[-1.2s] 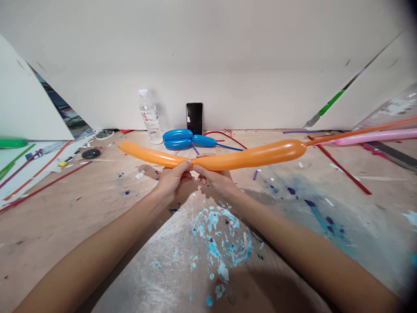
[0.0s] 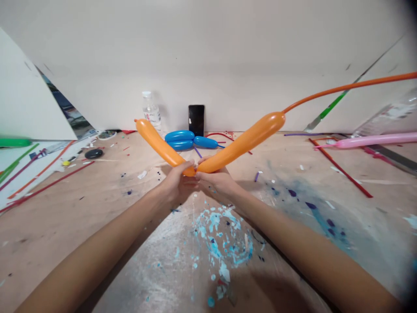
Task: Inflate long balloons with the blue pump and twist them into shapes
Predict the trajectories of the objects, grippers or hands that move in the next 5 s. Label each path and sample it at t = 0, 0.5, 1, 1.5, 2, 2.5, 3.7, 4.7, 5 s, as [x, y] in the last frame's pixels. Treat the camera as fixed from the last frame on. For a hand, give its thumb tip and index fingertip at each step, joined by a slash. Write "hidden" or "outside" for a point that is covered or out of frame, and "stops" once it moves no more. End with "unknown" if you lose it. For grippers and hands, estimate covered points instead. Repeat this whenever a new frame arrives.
long orange balloon: [195, 170] [193, 177] [191, 165] [191, 161] [191, 161] [195, 150] [191, 198] [202, 171] [198, 161]
left hand: [195, 162]/[196, 165] [200, 161]/[194, 163] [198, 171]/[203, 161] [199, 165]/[200, 156] [167, 133]/[165, 140] [168, 123]/[169, 131] [188, 143]/[192, 145] [204, 188]/[213, 164] [206, 180]/[208, 156]
right hand: [196, 174]/[200, 164] [196, 188]/[197, 184] unknown

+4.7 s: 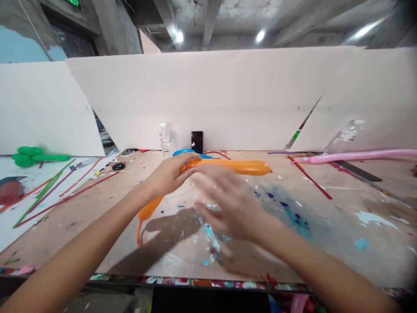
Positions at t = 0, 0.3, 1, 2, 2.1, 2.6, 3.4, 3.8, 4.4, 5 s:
long orange balloon: [199, 164] [198, 164] [192, 167] [196, 162] [196, 161] [186, 159] [185, 175] [185, 174] [193, 169] [191, 167]
left hand: [200, 171]/[204, 161] [202, 172]/[203, 162] [192, 173]/[196, 162] [206, 170]/[196, 149] [206, 171]/[195, 150] [196, 160]/[191, 155] [197, 156]/[196, 159] [191, 161]/[194, 164] [191, 156]/[196, 167] [195, 157]/[198, 162]
right hand: [200, 203]/[189, 180] [215, 171]/[212, 160] [207, 168]/[210, 178] [210, 148]/[198, 153] [209, 149]/[196, 153] [192, 161]/[189, 158] [193, 170]/[191, 174] [191, 170]/[191, 175] [199, 166]/[199, 171] [196, 169]/[193, 173]

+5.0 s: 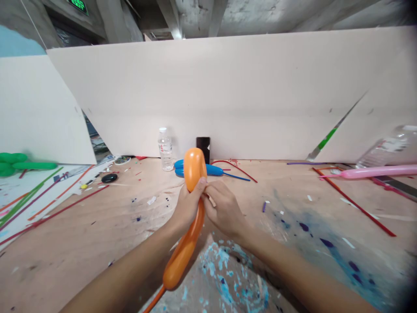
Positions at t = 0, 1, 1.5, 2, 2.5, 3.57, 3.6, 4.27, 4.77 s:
long orange balloon: [197, 191] [201, 188] [201, 189] [202, 188] [200, 190] [211, 205] [210, 205] [210, 207] [202, 182]
left hand: [204, 178]/[207, 183] [207, 179]/[207, 180] [206, 179]/[206, 180] [210, 194]/[211, 177] [207, 186]/[205, 178] [210, 203]/[206, 191] [210, 203]/[206, 191] [211, 206]/[207, 198] [217, 191]/[215, 186]
right hand: [204, 195]/[200, 199] [207, 194]/[204, 199] [212, 189]/[209, 190] [214, 186]/[211, 187] [216, 181]/[218, 166] [216, 204]/[216, 204] [216, 205]/[216, 203] unknown

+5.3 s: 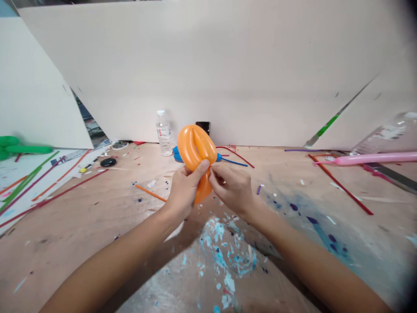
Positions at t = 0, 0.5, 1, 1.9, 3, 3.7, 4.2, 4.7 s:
long orange balloon: [201, 165] [210, 168] [199, 168] [181, 164] [207, 176] [199, 178] [209, 183] [205, 171]
left hand: [208, 161]/[209, 162] [216, 170]/[220, 162] [207, 164]/[206, 155] [190, 159]/[185, 160] [204, 181]/[218, 184] [197, 191]/[195, 177] [212, 194]/[212, 177] [212, 177]/[213, 177]
right hand: [213, 174]/[210, 181] [216, 171]/[215, 177] [206, 172]/[206, 156] [210, 170]/[211, 167] [209, 189]/[208, 190] [202, 192]/[202, 191] [210, 172]/[208, 178] [207, 169]/[208, 181]

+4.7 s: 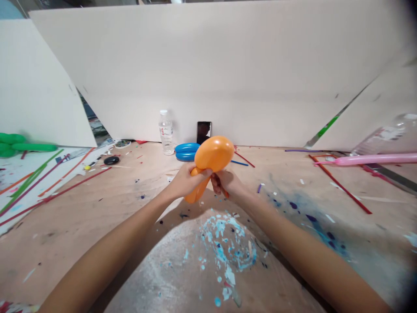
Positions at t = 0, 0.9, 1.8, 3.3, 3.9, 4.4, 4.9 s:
long orange balloon: [207, 169] [200, 164] [201, 168] [206, 178] [201, 172] [207, 175] [201, 172]
left hand: [213, 174]/[214, 174] [206, 162]/[206, 168] [208, 170]/[206, 167] [219, 190]/[218, 180] [210, 180]/[207, 173] [216, 181]/[211, 175] [211, 168]/[204, 169]
right hand: [209, 167]/[209, 179] [207, 182]/[205, 188] [206, 182]/[204, 180] [214, 177]/[209, 175] [221, 173]/[211, 171] [219, 181]/[211, 181] [209, 178]/[202, 181]

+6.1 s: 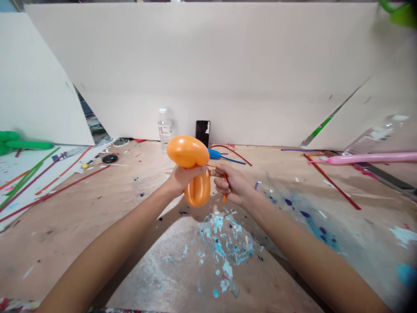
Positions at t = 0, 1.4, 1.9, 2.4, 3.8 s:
long orange balloon: [194, 169] [200, 178] [207, 207] [208, 185] [207, 162]
left hand: [207, 167]/[201, 165] [205, 181]/[208, 180] [200, 202]/[206, 206] [212, 193]/[221, 190] [214, 161]/[204, 153]
right hand: [215, 165]/[214, 172] [203, 190]/[206, 196] [212, 187]/[221, 194] [211, 172]/[212, 181] [214, 164]/[212, 170]

